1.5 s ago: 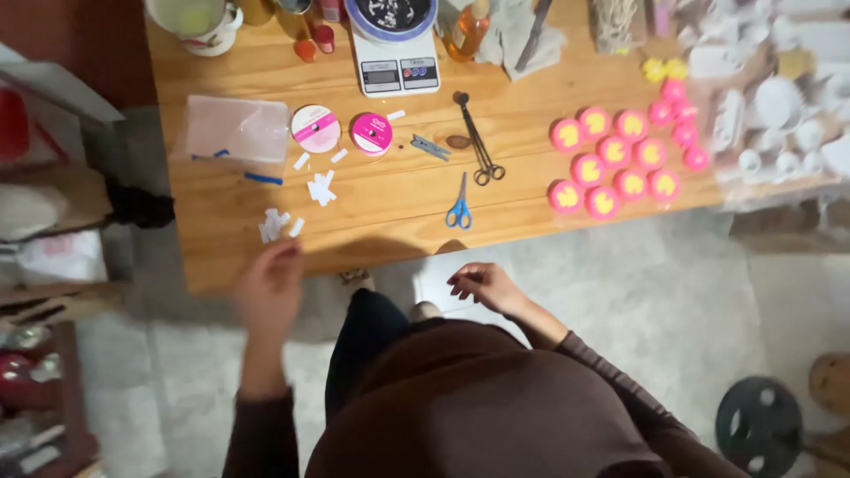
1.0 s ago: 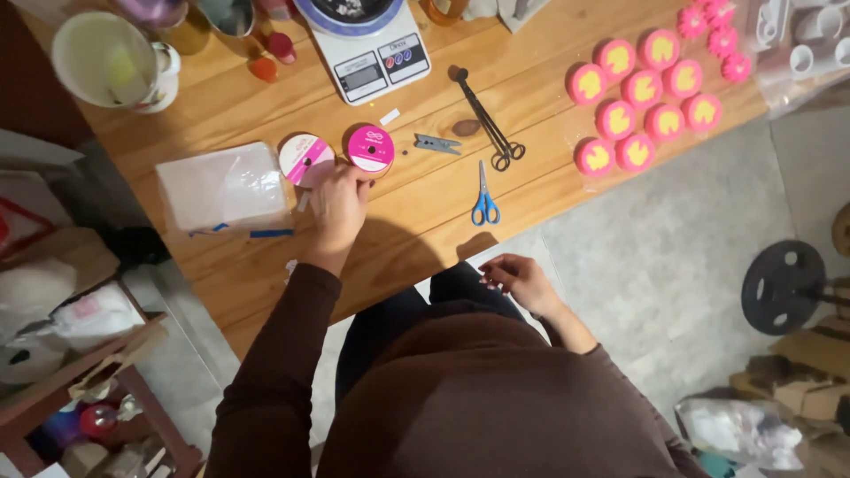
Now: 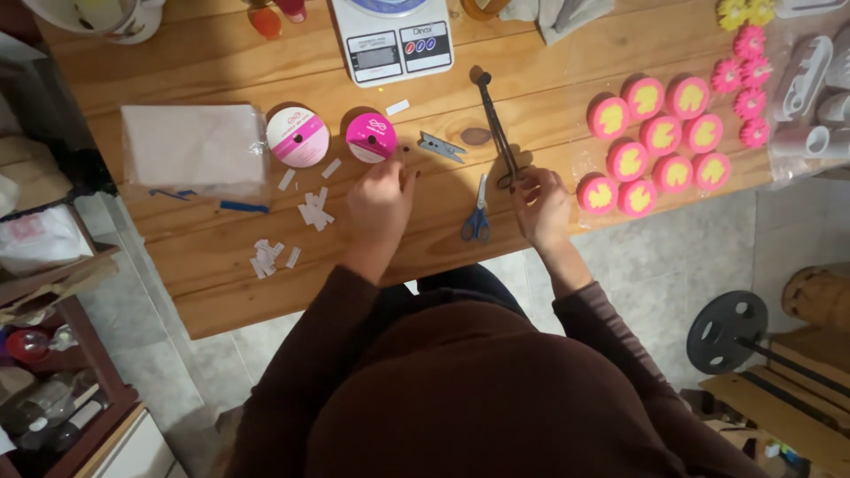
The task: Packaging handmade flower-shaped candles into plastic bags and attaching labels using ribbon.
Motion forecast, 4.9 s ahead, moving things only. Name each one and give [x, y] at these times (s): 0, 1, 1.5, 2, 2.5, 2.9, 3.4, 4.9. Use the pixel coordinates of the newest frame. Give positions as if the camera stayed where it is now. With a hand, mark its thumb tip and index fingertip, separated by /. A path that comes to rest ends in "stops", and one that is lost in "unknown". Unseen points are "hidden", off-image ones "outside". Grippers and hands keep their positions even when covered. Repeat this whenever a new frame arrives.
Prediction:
black wick trimmer: [498, 130] [498, 130] [498, 130] [498, 130] [498, 130] [485, 133] [417, 244] [522, 132]
thin pink ribbon: [361, 204] [333, 219] [366, 224] [361, 222] [359, 222] [364, 221] [359, 210] [365, 173]
left hand: [414, 172]/[402, 175] [352, 248]/[346, 248] [307, 252]/[307, 250] [375, 250]/[384, 240] [349, 207]/[349, 192] [348, 205]/[354, 191] [349, 215]/[363, 192] [186, 197]/[182, 189]
right hand: [517, 190]/[520, 176] [360, 221]/[355, 227] [393, 232]/[397, 228] [386, 254]/[398, 252] [478, 198]/[495, 167] [506, 175]/[505, 163] [475, 255]/[460, 248] [487, 218]/[490, 200]

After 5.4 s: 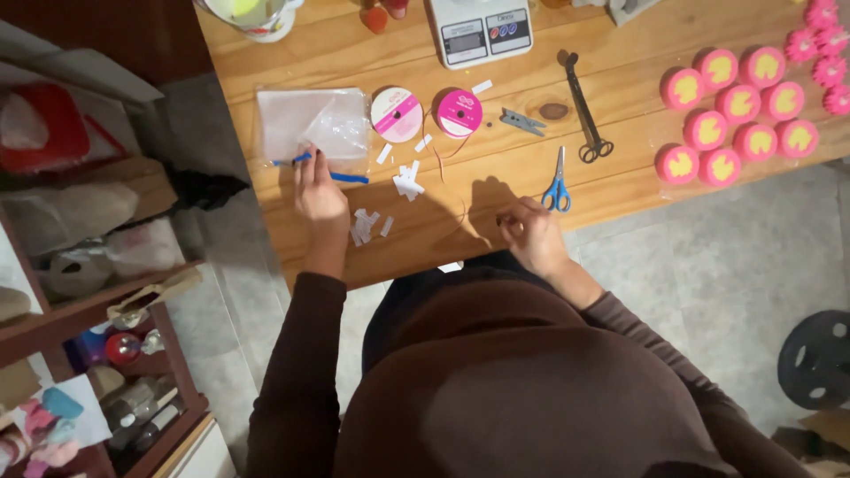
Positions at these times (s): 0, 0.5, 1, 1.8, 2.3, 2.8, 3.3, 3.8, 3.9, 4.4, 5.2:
single clear plastic bag: hidden hidden [319, 123] [530, 171] [529, 167] [547, 163] [551, 154] [571, 164] [576, 168] [535, 150] [468, 197]
left hand: [323, 172]/[320, 151] [335, 158]/[333, 136] [333, 144]/[332, 140] [485, 135]/[489, 124] [513, 139]/[511, 121] [475, 136]/[498, 130] [492, 151]/[509, 137] [597, 231]/[623, 185] [597, 205]/[601, 185] [505, 144]/[512, 110] [315, 230]/[314, 224]
right hand: [506, 223]/[502, 215] [519, 243]/[517, 235] [518, 242]/[516, 233] [564, 126]/[549, 114] [580, 152]/[572, 147] [638, 156]/[625, 122] [650, 137]/[644, 128] [614, 142]/[616, 154] [635, 153]/[621, 148] [573, 145]/[574, 143] [483, 171]/[501, 159]

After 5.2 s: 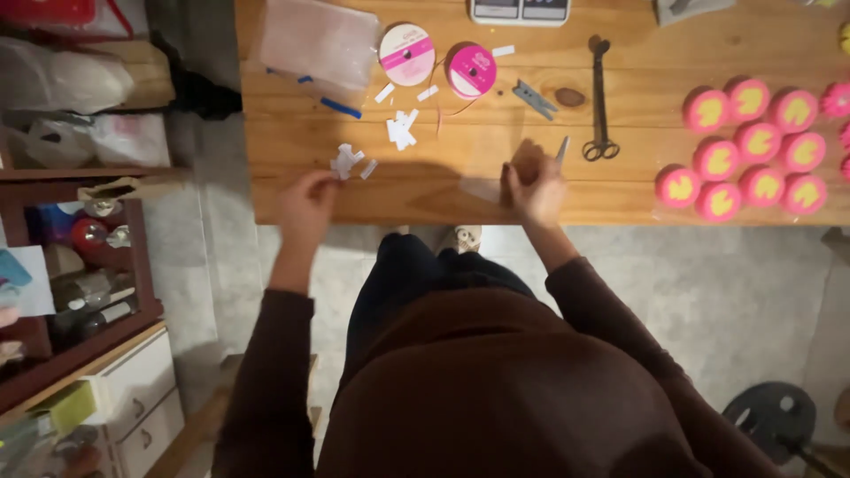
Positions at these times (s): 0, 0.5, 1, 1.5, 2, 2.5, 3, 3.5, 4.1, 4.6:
single clear plastic bag: [489, 189] hidden hidden hidden [553, 180] stops
small white label: [368, 169] [369, 180] [388, 159] [517, 263] [653, 384] [686, 408] [690, 412] [697, 432] [703, 436] [713, 438]
left hand: [332, 182]/[333, 175] [363, 180]/[351, 180] [399, 177]/[393, 149] [477, 237]/[505, 221] [527, 301]/[554, 290] [548, 309]/[575, 303] [553, 316]/[580, 315] [561, 327]/[584, 320] [560, 330]/[586, 329] [566, 332]/[591, 332]
right hand: [510, 165]/[532, 158] [394, 180]/[392, 174] [410, 163]/[413, 161] [525, 249]/[557, 242] [556, 313]/[621, 329] [572, 322]/[627, 332] [575, 327]/[626, 332] [576, 329]/[630, 340] [573, 333]/[632, 347] [576, 334]/[637, 348]

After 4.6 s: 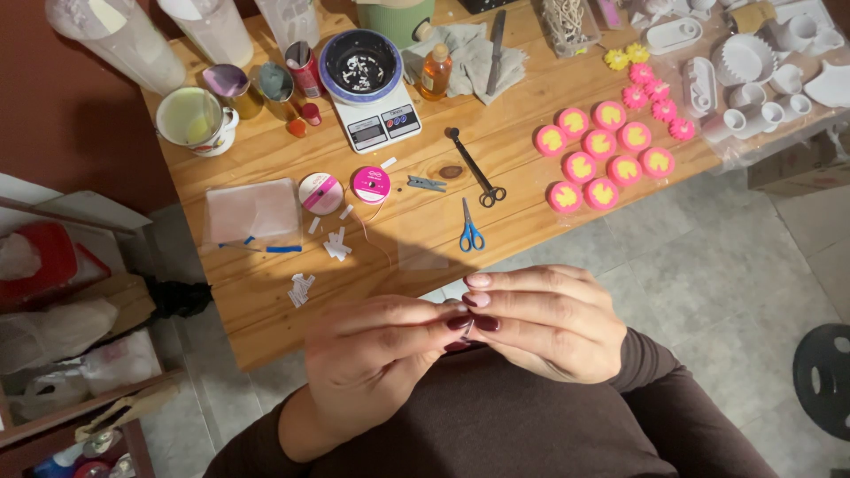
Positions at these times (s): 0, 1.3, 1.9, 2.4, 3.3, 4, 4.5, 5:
left hand: [454, 333]/[455, 322] [450, 334]/[451, 322] [450, 336]/[448, 328] [454, 336]/[449, 329] [452, 336]/[447, 330] [455, 339]/[450, 330] [460, 347]/[463, 339] [460, 347]/[462, 339]

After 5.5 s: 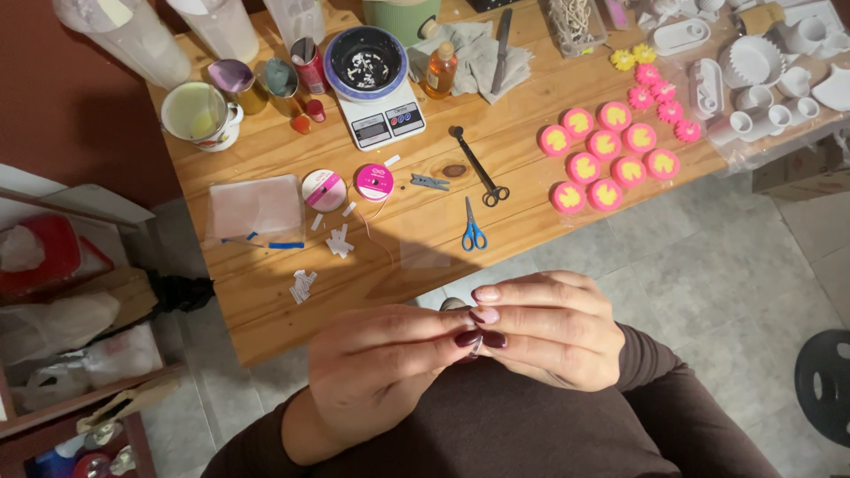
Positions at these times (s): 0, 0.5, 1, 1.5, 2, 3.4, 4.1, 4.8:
single clear plastic bag: [426, 243] [426, 243] [408, 257] [398, 264] [391, 269] [398, 288] [396, 285] [403, 292]
small white label: [478, 344] [442, 333] [284, 342] [306, 326] [385, 310] [406, 301] [405, 296] hidden
left hand: [461, 346]/[461, 339] [425, 338]/[426, 325] [283, 360]/[267, 345] [309, 332]/[290, 319] [389, 316]/[373, 303] [428, 333]/[403, 309] [428, 333]/[404, 307] [416, 337]/[416, 325]
right hand: [468, 343]/[494, 332] [444, 339]/[461, 322] [382, 277]/[382, 273] [359, 305]/[355, 301] [411, 289]/[408, 289] [412, 289]/[412, 290] [400, 284]/[417, 283] [472, 295]/[477, 300]

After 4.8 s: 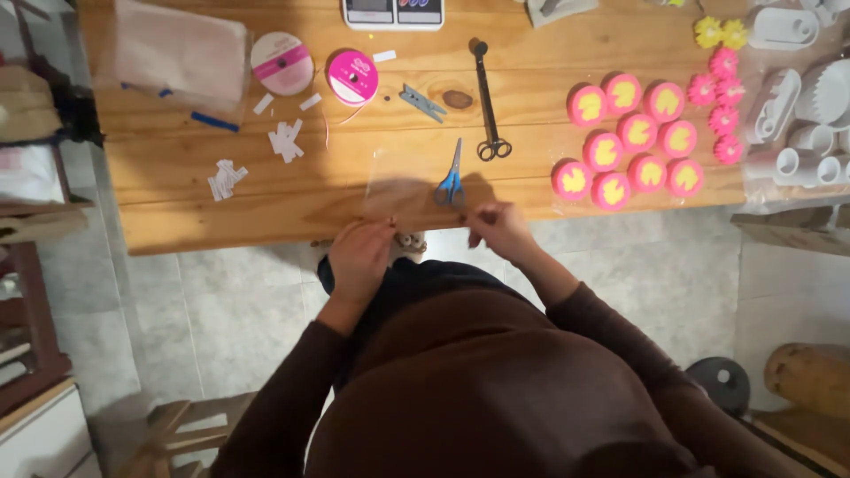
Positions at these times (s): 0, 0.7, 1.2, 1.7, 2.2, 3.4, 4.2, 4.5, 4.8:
blue-handled scissors: [452, 179] [452, 179] [452, 179] [460, 174] [466, 171] outside outside [430, 2] [417, 78]
single clear plastic bag: [397, 189] [363, 147] [374, 115] [365, 122] [374, 62] [374, 37] outside [369, 16] [363, 130]
small white label: hidden hidden hidden hidden hidden hidden [333, 8] [317, 45] [366, 91]
left hand: [392, 242]/[398, 229] [337, 127]/[349, 123] [339, 103]/[340, 85] [335, 117]/[333, 94] [283, 51]/[324, 52] [351, 2]/outside outside outside [362, 37]/outside
right hand: [466, 220]/[467, 227] [391, 158]/[385, 150] [385, 144]/[408, 101] [383, 149]/[395, 135] [444, 187]/[471, 174] [394, 15]/outside outside outside [426, 62]/[450, 47]

